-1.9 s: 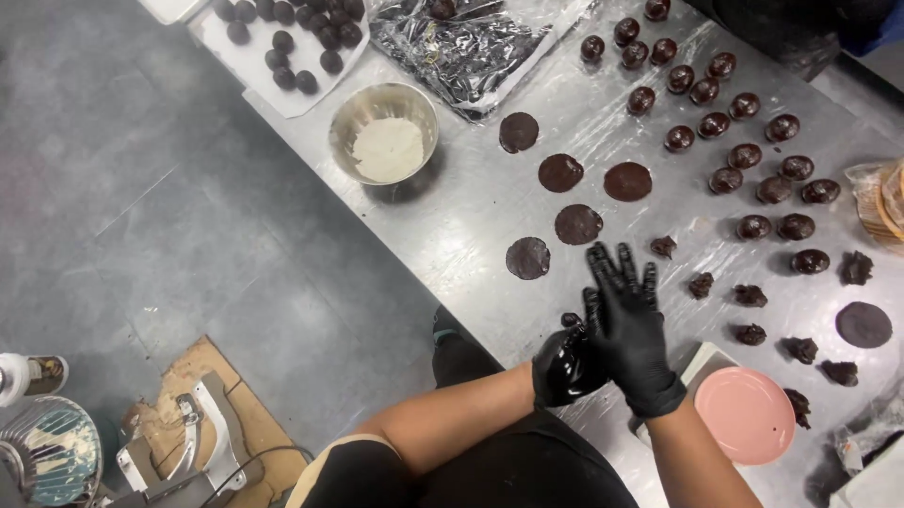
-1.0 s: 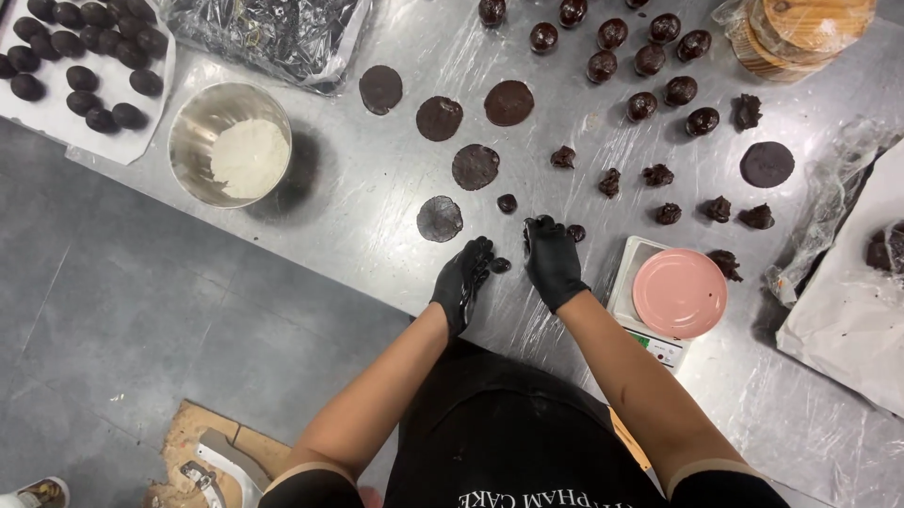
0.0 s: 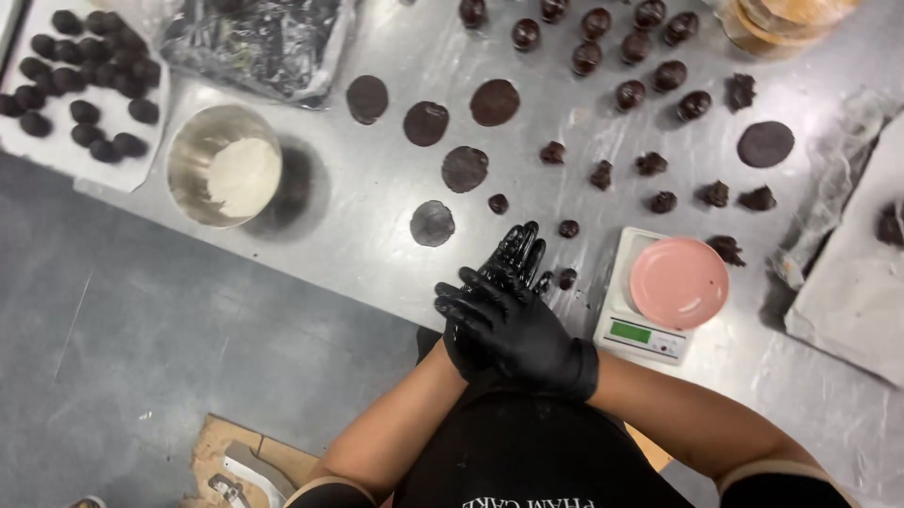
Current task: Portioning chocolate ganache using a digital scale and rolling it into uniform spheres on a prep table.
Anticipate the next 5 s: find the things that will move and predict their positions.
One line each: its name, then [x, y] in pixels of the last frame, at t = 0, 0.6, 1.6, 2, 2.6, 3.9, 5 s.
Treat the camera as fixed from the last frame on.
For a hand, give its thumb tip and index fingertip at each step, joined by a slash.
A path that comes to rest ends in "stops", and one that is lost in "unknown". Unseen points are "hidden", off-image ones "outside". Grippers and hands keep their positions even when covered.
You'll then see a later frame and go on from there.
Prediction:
chocolate ganache piece: hidden [538, 239] [542, 201] stops
left hand: [506, 277]/[524, 242] [493, 254]/[530, 237] [482, 242]/[513, 219] [502, 272]/[525, 250] [489, 238]/[528, 211] [557, 294]/[562, 255] [510, 223]/[548, 190]
right hand: [486, 318]/[453, 279] [540, 194]/[534, 156] [498, 261]/[488, 219] [496, 292]/[477, 245] [535, 255]/[517, 207] [541, 271]/[544, 222] [521, 309]/[504, 262]

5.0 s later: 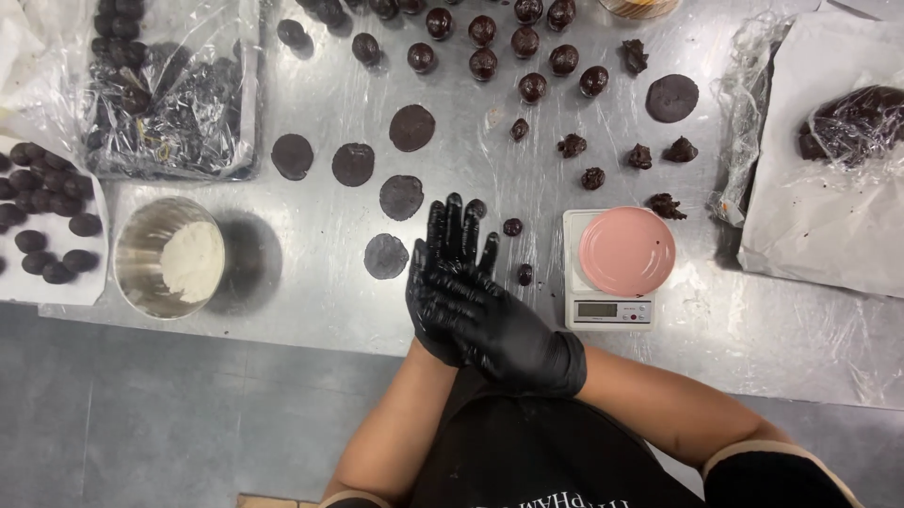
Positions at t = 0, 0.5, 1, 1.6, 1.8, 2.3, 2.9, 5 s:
chocolate ganache piece: [593, 178] [593, 178] [593, 178] hidden hidden hidden [487, 187] [499, 146]
left hand: [432, 240]/[463, 198] [475, 268]/[488, 238] [516, 277]/[509, 233] [454, 238]/[462, 226] [472, 242]/[486, 224] [496, 241]/[503, 202] [430, 209]/[464, 174] [475, 308]/[495, 280]
right hand: [461, 319]/[427, 279] [471, 322]/[442, 274] [484, 263]/[484, 196] [585, 165]/[596, 153] [543, 204]/[533, 184] [478, 282]/[454, 236] [545, 128]/[548, 99] [432, 301]/[436, 250]

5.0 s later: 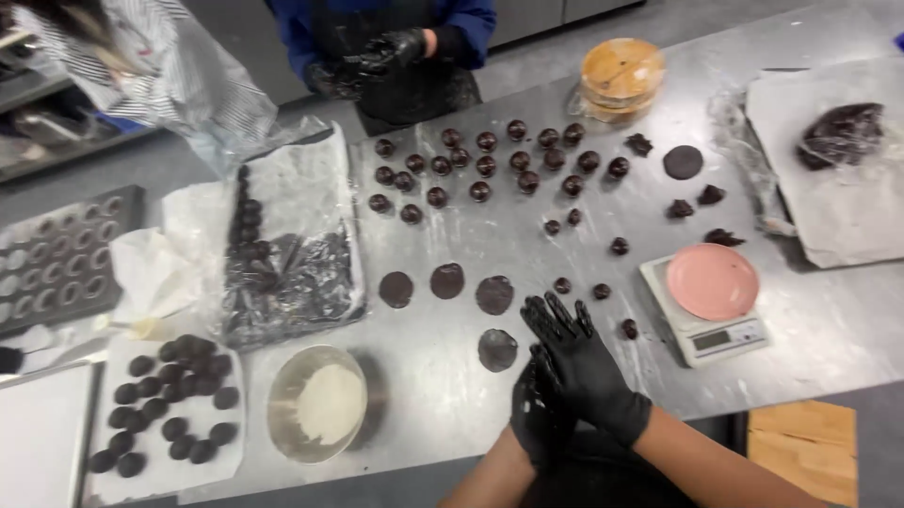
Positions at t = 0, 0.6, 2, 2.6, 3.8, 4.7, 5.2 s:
chocolate ganache piece: [681, 209] [681, 209] hidden [570, 300] [570, 252] stops
left hand: [576, 370]/[581, 339] [504, 293]/[516, 271] [567, 334]/[573, 297] [539, 315]/[559, 283] [524, 309]/[539, 275] [532, 322]/[547, 291] [522, 342]/[531, 317]
right hand: [540, 368]/[527, 321] [620, 245]/[620, 221] [575, 349]/[540, 304] [576, 266]/[559, 236] [561, 349]/[528, 313] [545, 372]/[502, 333] [533, 430]/[489, 395]

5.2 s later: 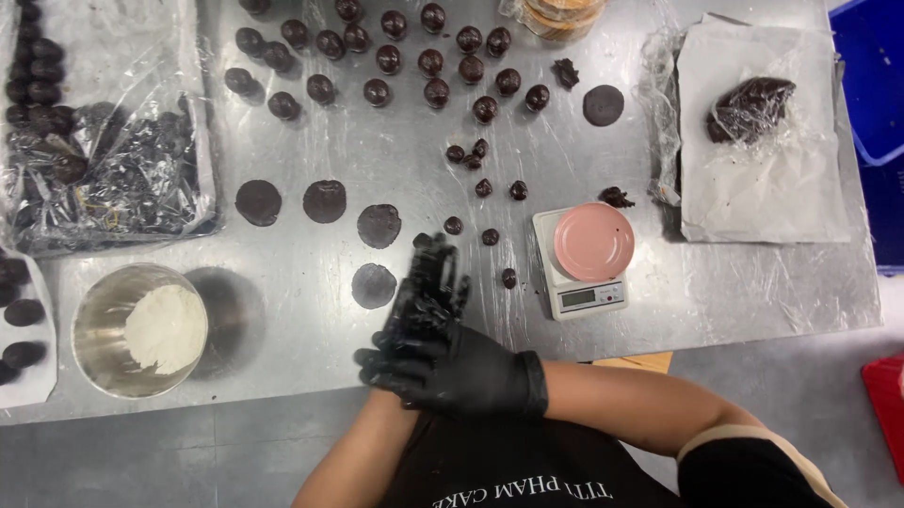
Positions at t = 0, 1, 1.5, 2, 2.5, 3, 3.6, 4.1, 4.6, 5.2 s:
chocolate ganache piece: [614, 198] [614, 196] [487, 284] hidden hidden hidden [529, 288] [529, 288] [529, 288] hidden
chocolate ganache piece: [565, 73] [565, 73] [565, 73] [565, 73] [565, 73] [565, 73] [565, 73] [588, 93] [570, 176] hidden
left hand: [420, 281]/[434, 254] [382, 313]/[393, 295] [448, 280]/[480, 257] [445, 304]/[450, 274] [411, 295]/[421, 269] [455, 311]/[464, 280] [465, 312]/[479, 289] [465, 366]/[467, 350] [504, 340]/[499, 317] [505, 294]/[492, 262]
right hand: [414, 381]/[372, 344] [608, 193]/[625, 194] [524, 277]/[500, 255] [461, 337]/[425, 307] [443, 278]/[413, 249] [464, 378]/[423, 347] [658, 199]/[653, 177] [588, 117]/[592, 89] [579, 187]/[567, 175] [523, 315]/[498, 279]

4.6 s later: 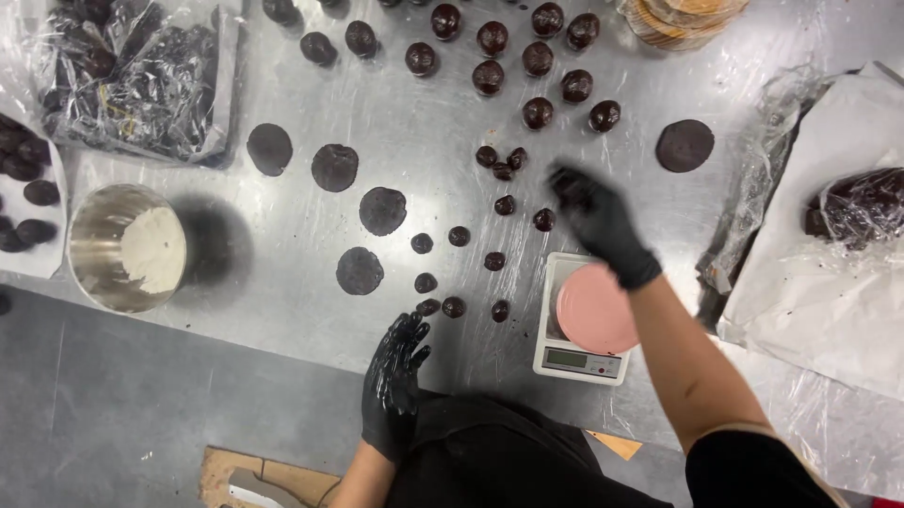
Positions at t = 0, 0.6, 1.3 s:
left hand: [404, 353]/[415, 323] [411, 311]/[417, 267] [408, 323]/[417, 275]
right hand: [571, 200]/[559, 182] [405, 349]/[377, 308] [401, 335]/[373, 286]

